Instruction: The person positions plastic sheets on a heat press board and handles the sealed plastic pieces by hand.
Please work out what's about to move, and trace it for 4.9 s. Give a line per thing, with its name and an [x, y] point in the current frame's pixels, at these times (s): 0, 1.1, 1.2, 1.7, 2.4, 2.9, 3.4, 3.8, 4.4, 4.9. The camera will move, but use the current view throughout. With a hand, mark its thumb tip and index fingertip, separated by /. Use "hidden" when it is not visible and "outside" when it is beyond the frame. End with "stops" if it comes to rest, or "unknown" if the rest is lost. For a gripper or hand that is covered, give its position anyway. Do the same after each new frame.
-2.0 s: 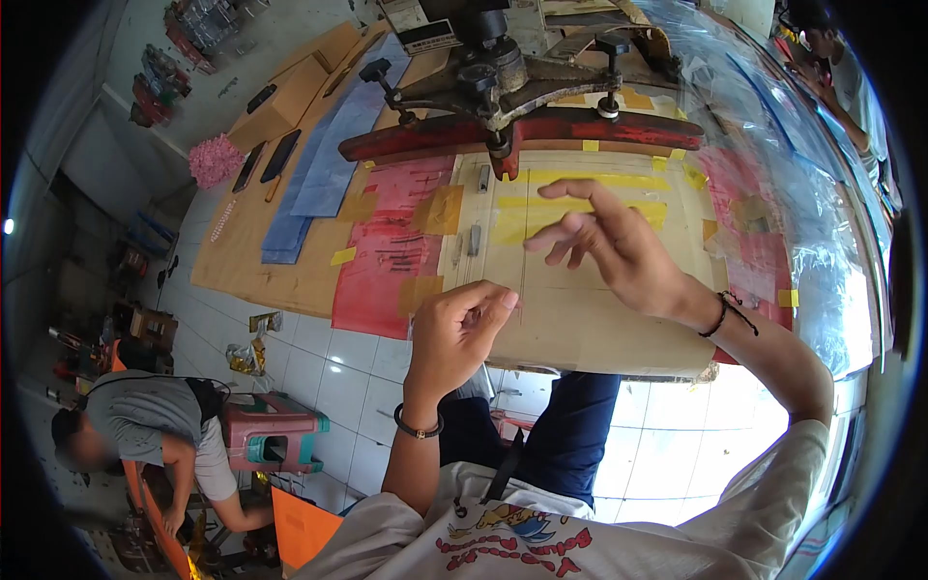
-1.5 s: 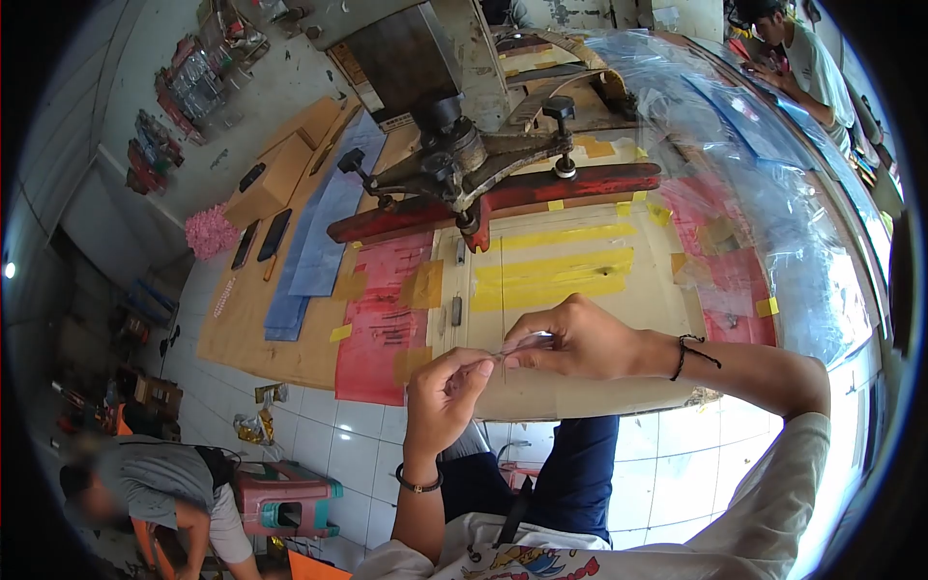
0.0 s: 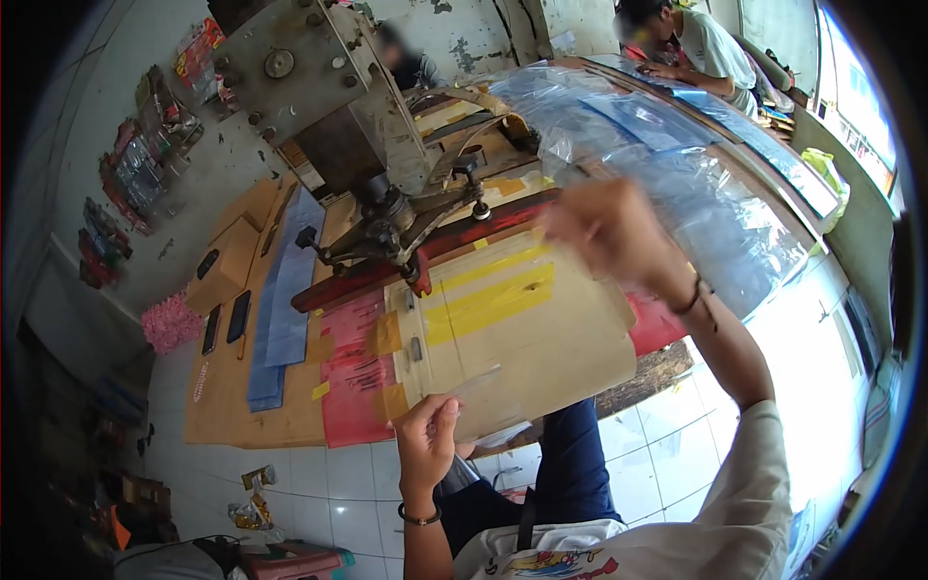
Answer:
long clear plastic sleeve: [478, 399] [502, 417] [518, 429] [362, 530] [505, 494] [559, 520] [691, 191] [658, 212] [629, 208] [621, 190]
left hand: [454, 402]/[458, 404] [467, 414]/[474, 419] [478, 428]/[486, 428] [207, 544]/[211, 529] [202, 458]/[210, 440] [446, 480]/[455, 470] [710, 342]/[721, 328] [722, 389]/[722, 356] [633, 419]/[640, 423] [455, 395]/[473, 397]
right hand: [537, 234]/[549, 234] [638, 251]/[632, 207] [582, 405]/[580, 328] [481, 495]/[481, 489] [734, 466]/[733, 460] unknown

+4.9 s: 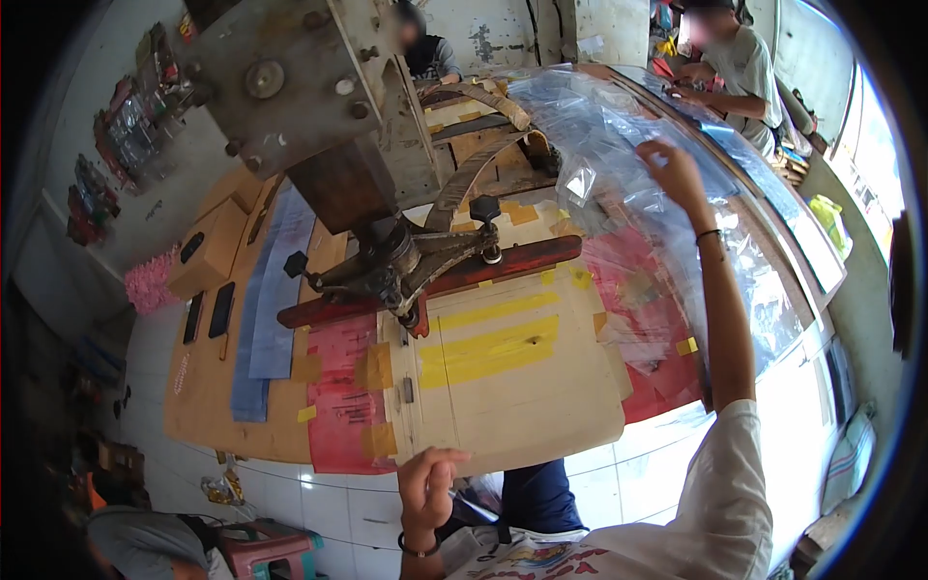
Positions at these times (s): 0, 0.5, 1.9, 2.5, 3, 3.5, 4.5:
long clear plastic sleeve: [638, 239] [638, 241] [620, 210] [617, 206] [615, 199] [624, 199] [664, 195]
left hand: [450, 461]/[465, 458] [474, 424]/[482, 423] [473, 416]/[472, 421] [472, 422]/[470, 424] stops
right hand: [634, 160]/[635, 150] [604, 190]/[612, 172] [602, 154]/[597, 144] [607, 144]/[605, 136] [595, 157]/[591, 146] [595, 157]/[596, 150] [670, 144]/[665, 129]

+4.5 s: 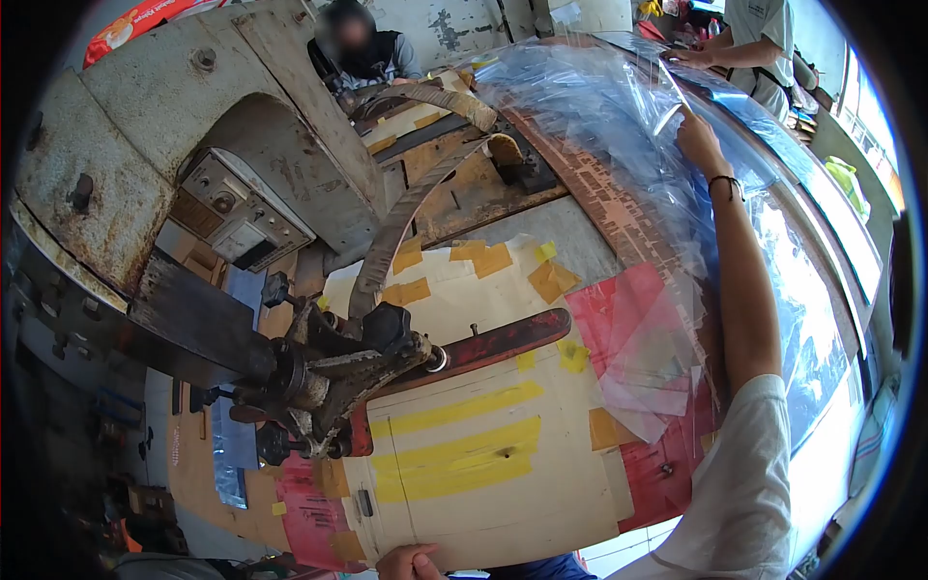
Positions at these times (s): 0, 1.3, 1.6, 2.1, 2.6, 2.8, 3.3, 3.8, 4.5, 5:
long clear plastic sleeve: [682, 196] [659, 220] [662, 222] [672, 204] stops
left hand: [424, 552]/[429, 546] [425, 552]/[430, 545] [423, 553]/[430, 545] [424, 553]/[431, 547] [417, 579]/[429, 569] [424, 577]/[429, 569] [424, 572]/[431, 569] stops
right hand: [681, 124]/[672, 104] [608, 158]/[594, 161] [631, 193]/[623, 160] [628, 147]/[644, 127] [626, 168]/[637, 136] [630, 165]/[641, 137] [633, 165]/[640, 136] stops

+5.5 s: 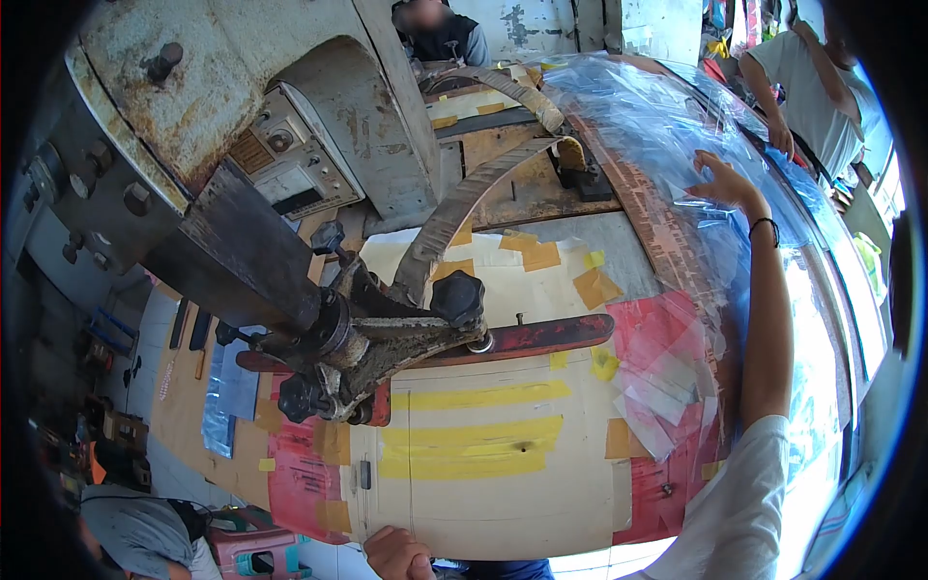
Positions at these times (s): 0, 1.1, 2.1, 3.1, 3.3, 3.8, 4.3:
clear plastic sheet: hidden hidden [688, 168] [752, 188] [824, 197] [836, 429] [803, 509]
left hand: [418, 550]/[417, 549] [419, 551]/[417, 552] [423, 546]/[417, 555] [439, 535]/[430, 545] stops
right hand: [686, 195]/[698, 172] [687, 196]/[698, 173] [677, 193]/[697, 181] [787, 98]/[775, 98] unknown

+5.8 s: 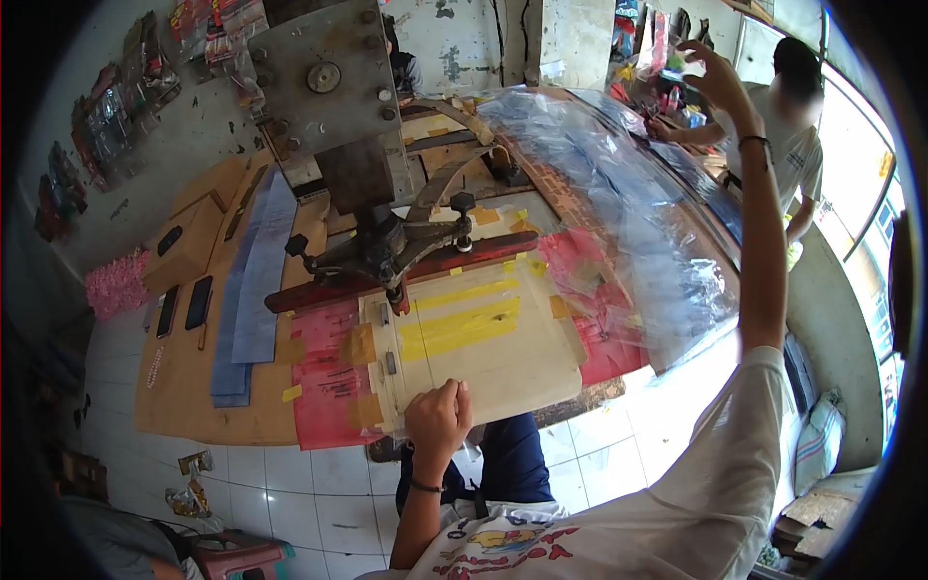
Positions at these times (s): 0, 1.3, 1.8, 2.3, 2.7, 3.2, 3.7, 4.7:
clear plastic sheet: [682, 225] [661, 285] [653, 239] [653, 239] [653, 239] hidden hidden hidden
left hand: [464, 385]/[456, 401] [466, 386]/[457, 401] [466, 386]/[457, 403] [468, 391]/[457, 408] [477, 382]/[468, 396] [453, 373]/[456, 394] [459, 362]/[463, 381] [452, 351]/[456, 372]
right hand: [686, 77]/[679, 47] [667, 291]/[674, 286] [565, 200]/[572, 182] [684, 204]/[686, 187] [565, 163]/[569, 151] [570, 176]/[573, 159] [571, 177]/[577, 162] [572, 176]/[584, 165]

